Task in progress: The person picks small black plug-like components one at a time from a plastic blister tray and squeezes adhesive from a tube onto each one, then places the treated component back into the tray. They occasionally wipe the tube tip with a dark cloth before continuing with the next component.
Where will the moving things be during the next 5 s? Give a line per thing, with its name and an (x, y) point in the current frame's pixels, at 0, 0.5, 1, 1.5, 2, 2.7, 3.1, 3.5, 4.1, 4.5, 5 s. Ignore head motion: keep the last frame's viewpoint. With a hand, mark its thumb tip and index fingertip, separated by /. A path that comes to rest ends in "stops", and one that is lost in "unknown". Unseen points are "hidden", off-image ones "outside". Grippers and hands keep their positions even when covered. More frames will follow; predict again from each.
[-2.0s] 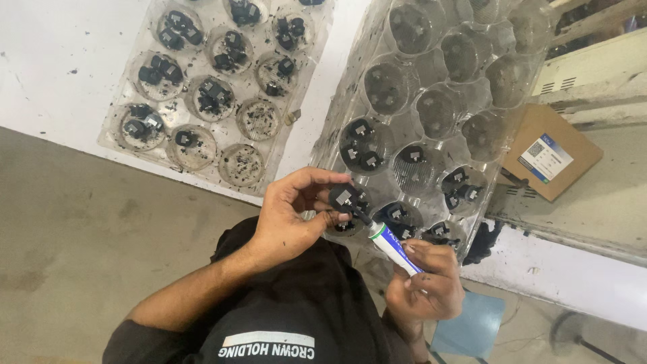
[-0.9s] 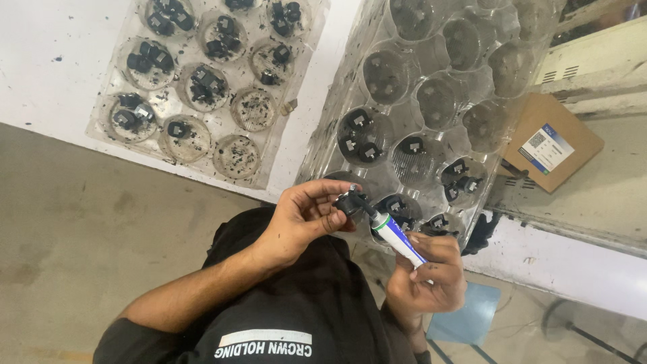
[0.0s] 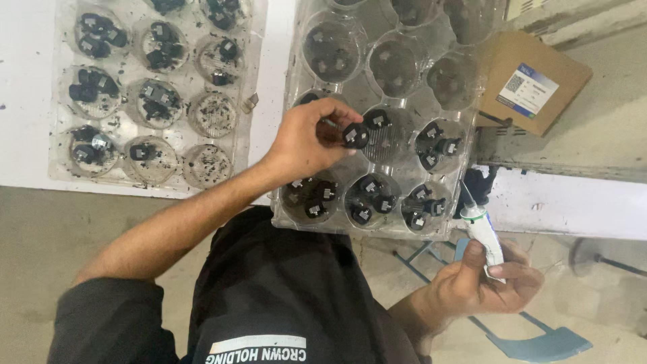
white and blue adhesive tube: (483, 235) (473, 244) (476, 218) (433, 196) (412, 198) (379, 235) (379, 233) (379, 229) (382, 229) (379, 224) (386, 222)
small black plug component: (355, 135) (380, 154) (385, 153) stops
small black plug component: (143, 153) (143, 153) (143, 153) (143, 154) (156, 165) (310, 192) (316, 192) (321, 190) (320, 185) (318, 183) (333, 196)
left hand: (350, 152)/(356, 121) (367, 150)/(374, 144) (201, 75)/(194, 49) (155, 160)/(133, 150) (172, 164)/(153, 154) (315, 209)/(315, 167) (309, 205)/(321, 166) (311, 208)/(326, 167) (315, 206)/(326, 165) (325, 203)/(324, 164) (329, 214)/(339, 179)
right hand: (478, 240)/(499, 271) (468, 249)/(488, 276) (473, 226)/(496, 252) (431, 202)/(460, 222) (409, 202)/(435, 223) (382, 233)/(410, 260) (388, 233)/(407, 260) (392, 231)/(409, 254) (397, 239)/(412, 256) (391, 226)/(410, 251) (390, 220)/(412, 248)

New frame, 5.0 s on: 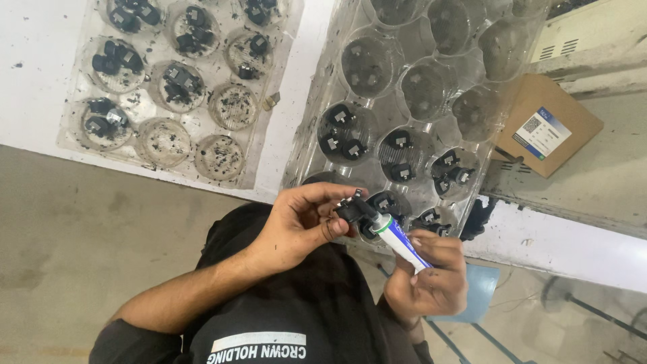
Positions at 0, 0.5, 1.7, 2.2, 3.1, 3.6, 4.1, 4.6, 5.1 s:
white and blue adhesive tube: (397, 241) (394, 237) (492, 292) (486, 272) (452, 230) (442, 226) (407, 233) (397, 227) (400, 228)
small black plug component: (352, 208) (345, 201) (409, 153) (417, 152) stops
small black plug component: (248, 71) (248, 71) (248, 71) (248, 71) (243, 70) (263, 72) (356, 165) (351, 172) (354, 174)
left hand: (344, 225)/(357, 192) (334, 214)/(350, 188) (400, 166)/(391, 144) (412, 132)/(409, 109) (246, 81)/(233, 62) (275, 82)/(271, 61) (342, 178)/(370, 143) (331, 185)/(362, 148) (335, 187)/(365, 151)
right hand: (401, 239)/(420, 270) (402, 237)/(419, 266) (490, 297)/(494, 330) (485, 275)/(494, 307) (450, 234)/(466, 262) (440, 236)/(462, 245) (410, 233)/(439, 263) (404, 223)/(421, 256) (409, 230)/(422, 261)

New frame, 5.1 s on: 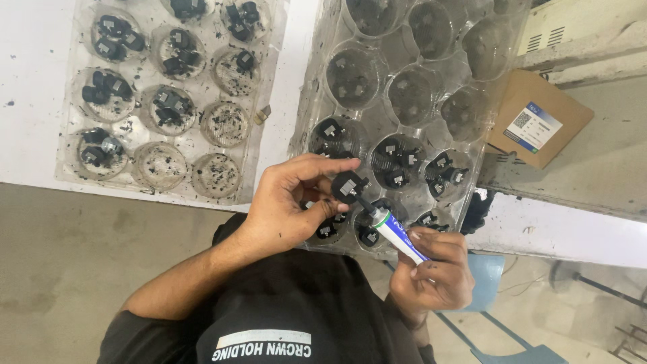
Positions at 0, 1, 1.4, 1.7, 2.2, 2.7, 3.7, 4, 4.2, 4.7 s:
white and blue adhesive tube: (397, 237) (407, 242) (404, 238) (401, 235) (433, 229) (415, 231) (429, 235) (418, 232) (397, 243) (393, 239)
small black plug component: (348, 186) (356, 203) (358, 202) (357, 199) (346, 116) (352, 59) stops
small black plug component: (244, 61) (244, 61) (244, 61) (244, 61) (244, 61) (244, 61) (257, 63) (307, 152) (339, 189) (345, 189)
left hand: (330, 201)/(356, 165) (353, 220)/(366, 185) (351, 217)/(364, 187) (346, 215)/(362, 188) (340, 140)/(341, 106) (335, 64)/(357, 43) (264, 69)/(255, 47) (308, 169)/(293, 138) (334, 200)/(343, 168) (334, 204)/(353, 171)
right hand: (407, 237)/(421, 268) (408, 238)/(427, 272) (403, 235)/(424, 269) (400, 234)/(424, 268) (424, 229)/(447, 260) (410, 232)/(430, 259) (426, 238)/(446, 260) (409, 239)/(441, 257) (399, 242)/(425, 272) (397, 236)/(414, 270)

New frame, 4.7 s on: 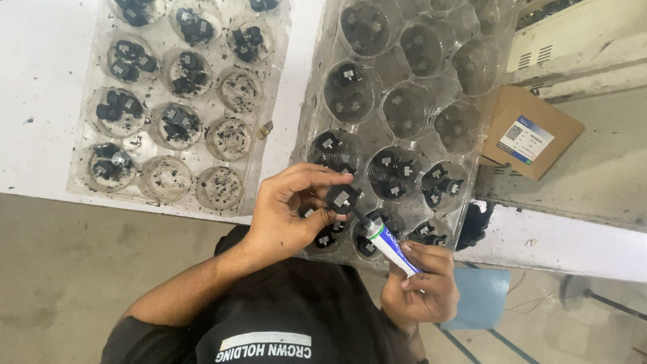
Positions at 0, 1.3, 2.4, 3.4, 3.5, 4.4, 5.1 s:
white and blue adhesive tube: (390, 248) (397, 246) (390, 241) (415, 244) (413, 244) (437, 247) (418, 238)
small black plug component: (342, 198) (347, 202) (341, 207) (335, 101) stops
small black plug component: (175, 131) (175, 131) (175, 131) (175, 131) (175, 131) (175, 121) (270, 146)
left hand: (332, 213)/(349, 181) (350, 222)/(359, 184) (336, 219)/(356, 201) (342, 95)/(315, 76) (335, 77)/(313, 71) (183, 123)/(168, 113) (277, 159)/(265, 140)
right hand: (394, 245)/(411, 278) (397, 245)/(418, 276) (392, 240)/(414, 278) (410, 245)/(432, 275) (407, 244)/(430, 274) (435, 248)/(451, 273) (406, 243)/(440, 262)

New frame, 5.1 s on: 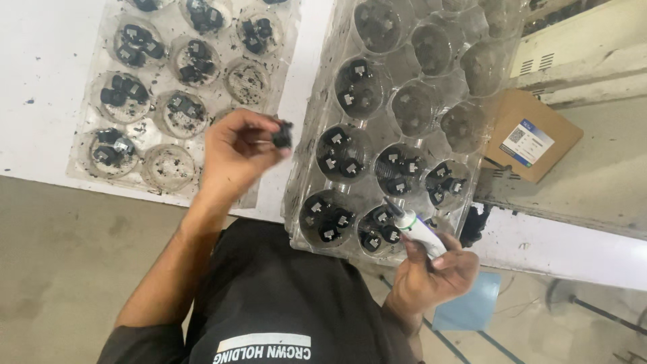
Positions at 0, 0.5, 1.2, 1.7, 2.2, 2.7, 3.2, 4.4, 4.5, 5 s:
white and blue adhesive tube: (422, 235) (403, 248) (397, 243) (397, 243) (415, 246) (409, 243) (402, 241) (435, 234) (434, 229) (429, 231)
small black plug component: (282, 135) (355, 199) (354, 196) (353, 191) (363, 200) (364, 205) (360, 205) (370, 101) stops
left hand: (284, 151)/(274, 132) (346, 206)/(359, 181) (333, 211)/(362, 178) (341, 210)/(358, 174) (358, 217)/(370, 184) (353, 218)/(367, 194) (350, 209)/(369, 195) (307, 83)/(306, 63) (240, 72)/(241, 56) (181, 110)/(181, 96)
right hand: (410, 239)/(442, 259) (403, 244)/(422, 277) (405, 241)/(420, 271) (403, 238)/(420, 271) (412, 239)/(431, 274) (407, 237)/(426, 273) (402, 237)/(422, 274) (429, 233)/(448, 262) (427, 229)/(445, 258) (423, 231)/(442, 261)

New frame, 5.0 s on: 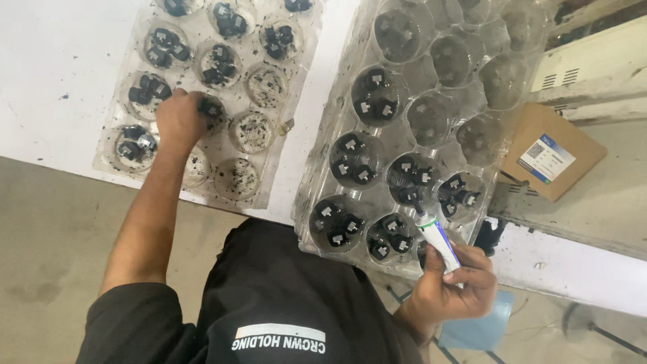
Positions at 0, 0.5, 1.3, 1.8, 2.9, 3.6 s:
white and blue adhesive tube: (439, 243) (445, 248) (400, 252) (395, 251) (396, 251) (402, 250)
small black plug component: (206, 106) (212, 115) (353, 200) (353, 202) (351, 198) (359, 214)
left hand: (202, 110)/(203, 96) (226, 122)/(211, 103) (353, 216)/(355, 174) (340, 215)/(360, 183) (347, 215)/(355, 180) (350, 228)/(365, 200)
right hand: (432, 242)/(451, 274) (440, 253)/(460, 273) (401, 251)/(424, 283) (405, 254)/(418, 281) (403, 250)/(421, 282) (406, 246)/(424, 285)

